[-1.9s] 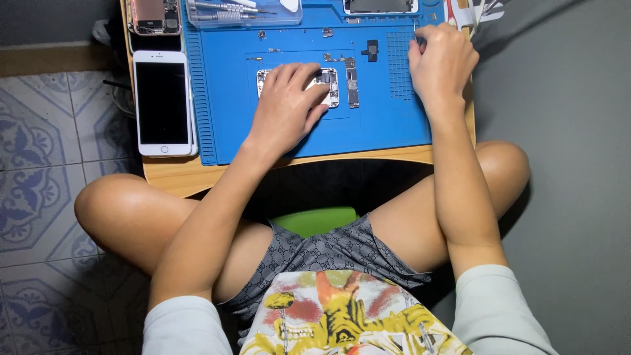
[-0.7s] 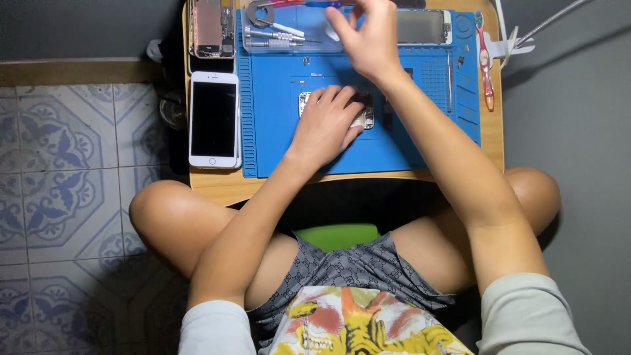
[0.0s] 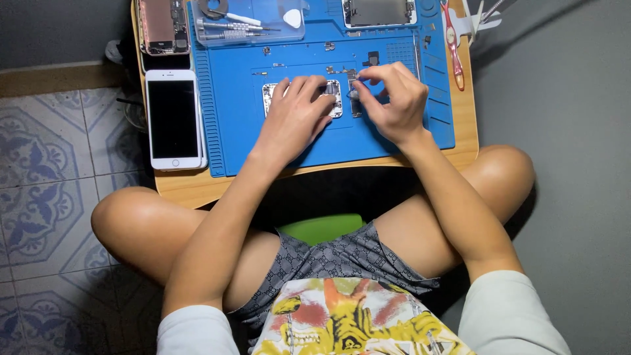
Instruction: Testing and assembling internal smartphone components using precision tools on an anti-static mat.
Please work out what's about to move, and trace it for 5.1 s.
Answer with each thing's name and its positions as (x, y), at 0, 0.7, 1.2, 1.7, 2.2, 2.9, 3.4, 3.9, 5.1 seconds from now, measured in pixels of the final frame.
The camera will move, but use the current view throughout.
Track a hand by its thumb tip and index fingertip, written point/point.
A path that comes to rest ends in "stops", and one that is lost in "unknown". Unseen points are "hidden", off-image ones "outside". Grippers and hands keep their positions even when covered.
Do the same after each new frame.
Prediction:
small blue-handled screwdriver: (354, 87) (349, 74) (348, 76) (347, 76) stops
right hand: (358, 80)/(362, 74) (345, 83)/(360, 61) (345, 85)/(358, 64) (343, 86)/(354, 65) (342, 86)/(350, 67) (340, 78)/(343, 68) (342, 77)/(342, 66) (338, 76)/(338, 63) (340, 80)/(337, 65)

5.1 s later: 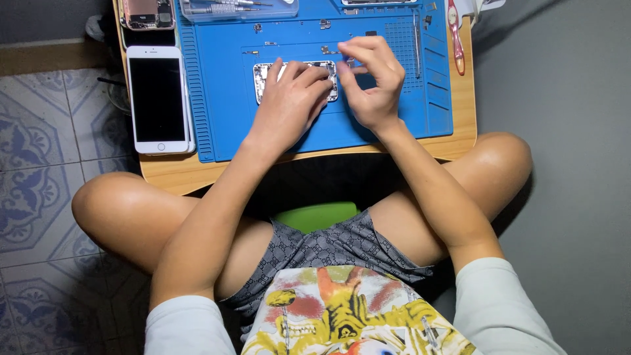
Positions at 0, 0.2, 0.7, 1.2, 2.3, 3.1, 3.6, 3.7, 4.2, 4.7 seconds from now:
small blue-handled screwdriver: (343, 57) (344, 55) (343, 55) (361, 65) (358, 68) outside outside outside stops
metal tweezers: (416, 45) (416, 45) (416, 45) (416, 45) (416, 45) (416, 45) (416, 45) (416, 45) (416, 45) (431, 67)
right hand: (340, 63)/(337, 46) (344, 60)/(342, 36) (341, 59)/(341, 39) (358, 66)/(372, 40) (356, 69)/(371, 44) outside outside outside (423, 40)/(433, 34) (427, 52)/(426, 51)

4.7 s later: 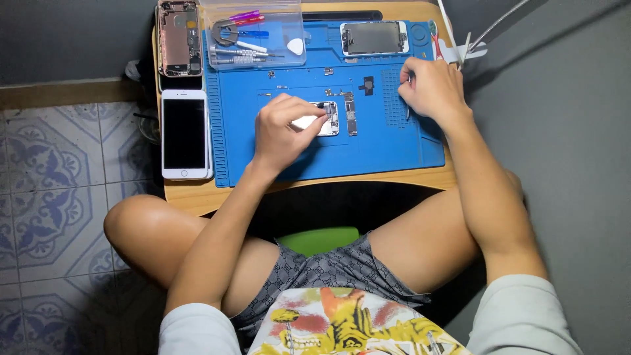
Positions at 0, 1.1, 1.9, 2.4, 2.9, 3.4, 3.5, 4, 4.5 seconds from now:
metal tweezers: (408, 97) (385, 89) (382, 88) (374, 92) (371, 90) (372, 91) (373, 93) (348, 139) (349, 147)
left hand: (322, 117)/(323, 114) (328, 119)/(331, 119) (329, 123)/(329, 121) (331, 124)/(331, 119) (332, 126)/(332, 120) (329, 120)/(326, 116) (320, 116)/(320, 108) stops
right hand: (409, 86)/(408, 85) (360, 99)/(354, 102) (357, 104)/(358, 101) (348, 107)/(349, 107) (347, 106)/(348, 107) (347, 104)/(349, 107) (351, 106)/(351, 106) (333, 148)/(332, 145) (334, 154)/(333, 151)

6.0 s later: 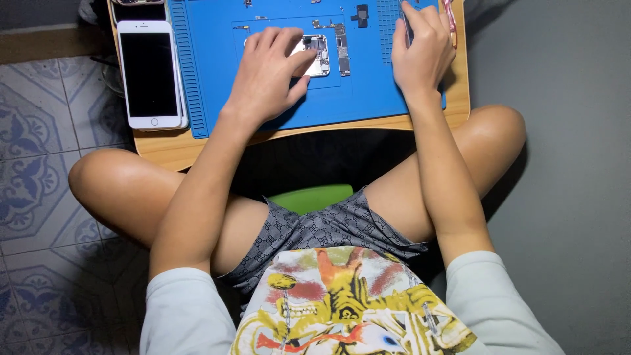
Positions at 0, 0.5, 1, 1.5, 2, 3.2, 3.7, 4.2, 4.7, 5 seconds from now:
small blue-handled screwdriver: hidden hidden hidden hidden hidden outside (344, 40) (339, 68) (337, 47) (335, 49)
right hand: (403, 19)/(404, 4) (401, 23)/(400, 4) (401, 21)/(400, 4) (404, 18)/(403, 2) (404, 23)/(402, 5) outside (339, 39)/(341, 28) (333, 73)/(340, 55) (331, 52)/(342, 34) (329, 53)/(339, 36)

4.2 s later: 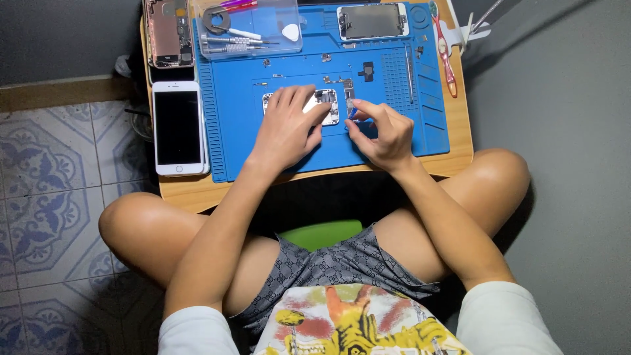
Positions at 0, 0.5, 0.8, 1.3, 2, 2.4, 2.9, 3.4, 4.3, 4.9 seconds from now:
small blue-handled screwdriver: (353, 113) (351, 95) (349, 96) (348, 98) (345, 98) (344, 96) stops
right hand: (347, 118)/(354, 102) (346, 99)/(356, 84) (343, 100)/(353, 85) (341, 100)/(350, 88) (340, 95)/(342, 92) (341, 97)/(342, 90) (343, 92)/(346, 81) (338, 98)/(338, 86) (345, 93)/(342, 76) (339, 93)/(340, 79)

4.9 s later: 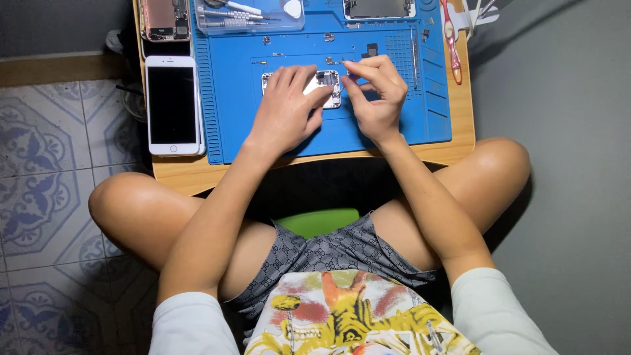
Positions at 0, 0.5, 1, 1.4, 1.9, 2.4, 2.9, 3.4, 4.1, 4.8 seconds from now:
small blue-handled screwdriver: (348, 76) (349, 76) (349, 74) (349, 74) (350, 75) (363, 75) (370, 81) (373, 77) outside outside
left hand: (319, 105)/(325, 88) (319, 106)/(325, 89) (319, 106)/(325, 89) (319, 106)/(325, 90) (319, 107)/(326, 90) (320, 110)/(324, 86) (335, 103)/(338, 97) (330, 98)/(332, 97) stops
right hand: (342, 78)/(345, 62) (346, 80)/(346, 61) (348, 81)/(348, 56) (349, 81)/(349, 58) (345, 85)/(347, 59) (357, 81)/(370, 55) (368, 84)/(385, 60) (377, 77)/(394, 59) (280, 2)/outside (301, 4)/outside

